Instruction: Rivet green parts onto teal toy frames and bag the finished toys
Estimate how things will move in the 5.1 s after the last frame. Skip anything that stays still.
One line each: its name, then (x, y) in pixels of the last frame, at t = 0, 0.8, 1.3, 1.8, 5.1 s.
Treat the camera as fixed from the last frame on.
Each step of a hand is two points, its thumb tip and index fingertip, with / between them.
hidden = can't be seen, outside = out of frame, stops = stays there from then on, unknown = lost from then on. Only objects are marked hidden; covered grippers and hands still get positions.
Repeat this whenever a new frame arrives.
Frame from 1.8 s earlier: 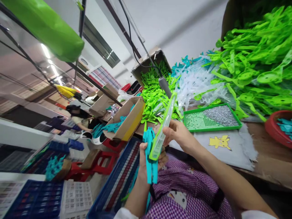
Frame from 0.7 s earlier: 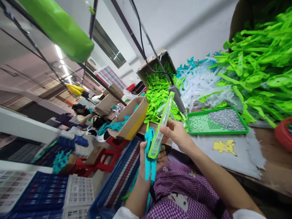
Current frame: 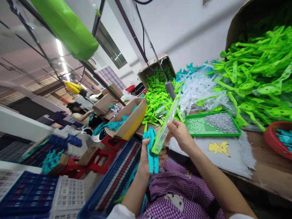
teal toy frame: (151, 148) (142, 156) (135, 167) (135, 172) (132, 167)
green and clear toy arm: (166, 125) (152, 136) (143, 149) (143, 153) (129, 158)
left hand: (151, 139)/(159, 142) (142, 146)/(151, 148) (134, 159)/(145, 160) (136, 164)/(146, 164) (131, 162)/(140, 161)
right hand: (166, 123)/(166, 129) (154, 125)/(152, 135) (141, 147)/(144, 149) (140, 152)/(142, 153) (125, 160)/(129, 162)

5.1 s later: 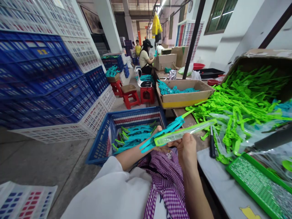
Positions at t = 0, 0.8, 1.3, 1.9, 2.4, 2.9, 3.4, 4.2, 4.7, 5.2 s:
teal toy frame: (164, 132) (164, 134) (168, 135) (169, 135) (163, 138) (175, 141) (188, 146) (202, 141) (204, 141) (201, 142)
green and clear toy arm: (185, 132) (185, 134) (189, 135) (187, 136) (176, 141) (177, 142) (211, 154) (267, 192) (263, 188) (290, 188)
left hand: (166, 128)/(175, 136) (165, 133)/(175, 141) (168, 132)/(184, 139) (170, 131)/(183, 143) (161, 137)/(170, 147) unknown
right hand: (185, 132)/(177, 132) (182, 136)/(177, 133) (194, 135)/(183, 134) (197, 134)/(183, 134) (177, 140)/(169, 140) (179, 144)/(170, 143) (220, 150)/(204, 150) (265, 190)/(248, 182) (269, 183)/(255, 181) outside/(287, 183)

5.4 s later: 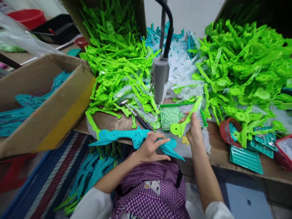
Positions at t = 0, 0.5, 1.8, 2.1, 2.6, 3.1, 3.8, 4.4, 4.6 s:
green and clear toy arm: (188, 119) (185, 118) (185, 119) (184, 121) (188, 125) (191, 128) (191, 135) (191, 133) (191, 132)
left hand: (170, 157)/(170, 137) (165, 126)/(167, 126) (164, 125)/(165, 124) (164, 125)/(165, 125) (166, 127)/(167, 126) (165, 129)/(169, 128) (166, 129)/(169, 131) stops
right hand: (194, 111)/(186, 113) (197, 111)/(186, 115) (191, 112)/(182, 118) (189, 114)/(181, 119) (188, 122)/(180, 124) (192, 124)/(181, 127) (192, 131)/(184, 132) (192, 130)/(183, 131) (193, 128)/(183, 130)

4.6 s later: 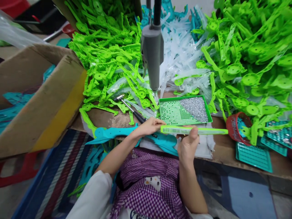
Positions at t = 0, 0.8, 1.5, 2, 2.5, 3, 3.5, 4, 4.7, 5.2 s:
teal toy frame: (131, 132) (131, 132) (131, 132) (131, 132) (138, 133) (139, 133) (142, 133) stops
green and clear toy arm: (193, 131) (194, 124) (193, 125) (197, 128) (196, 131) (191, 132) (189, 131) (190, 132) (188, 135) (188, 136)
left hand: (165, 128)/(168, 130) (169, 130)/(171, 130) (173, 129)/(172, 130) (173, 132)/(174, 132) (174, 143)/(174, 138) (174, 146)/(171, 139) (173, 143)/(172, 139) (174, 144)/(172, 139) (172, 147)/(172, 141) (171, 155)/(172, 141)
right hand: (196, 127)/(184, 129) (184, 130)/(187, 119) (187, 129)/(188, 123) (188, 133)/(191, 127) (189, 135)/(190, 130) (185, 137)/(185, 133) (180, 138)/(180, 135) (181, 140)/(181, 136) (180, 142)/(179, 139) (180, 143)/(177, 138)

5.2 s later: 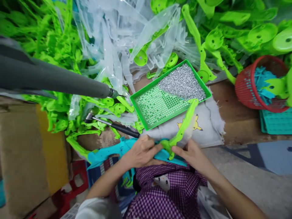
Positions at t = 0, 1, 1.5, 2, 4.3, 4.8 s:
green and clear toy arm: (182, 131) (179, 127) (175, 129) (179, 128) (178, 130) (182, 132)
right hand: (172, 147)/(170, 137) (169, 148)/(172, 143) (168, 150)/(178, 150) (169, 151)/(178, 152) (169, 146)/(175, 148) (171, 146)/(176, 145)

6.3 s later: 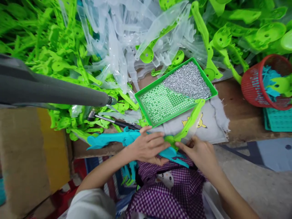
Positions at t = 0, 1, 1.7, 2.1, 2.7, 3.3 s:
teal toy frame: hidden (125, 143) (129, 147) (140, 145) (123, 156) (134, 155)
green and clear toy arm: (188, 125) (185, 129) (188, 135) (193, 133) (189, 145) (197, 142)
right hand: (176, 142)/(187, 146) (193, 149)/(198, 145) (151, 163)/(152, 147) (162, 151)/(156, 140) (189, 167)/(186, 161) (150, 156)/(150, 147)

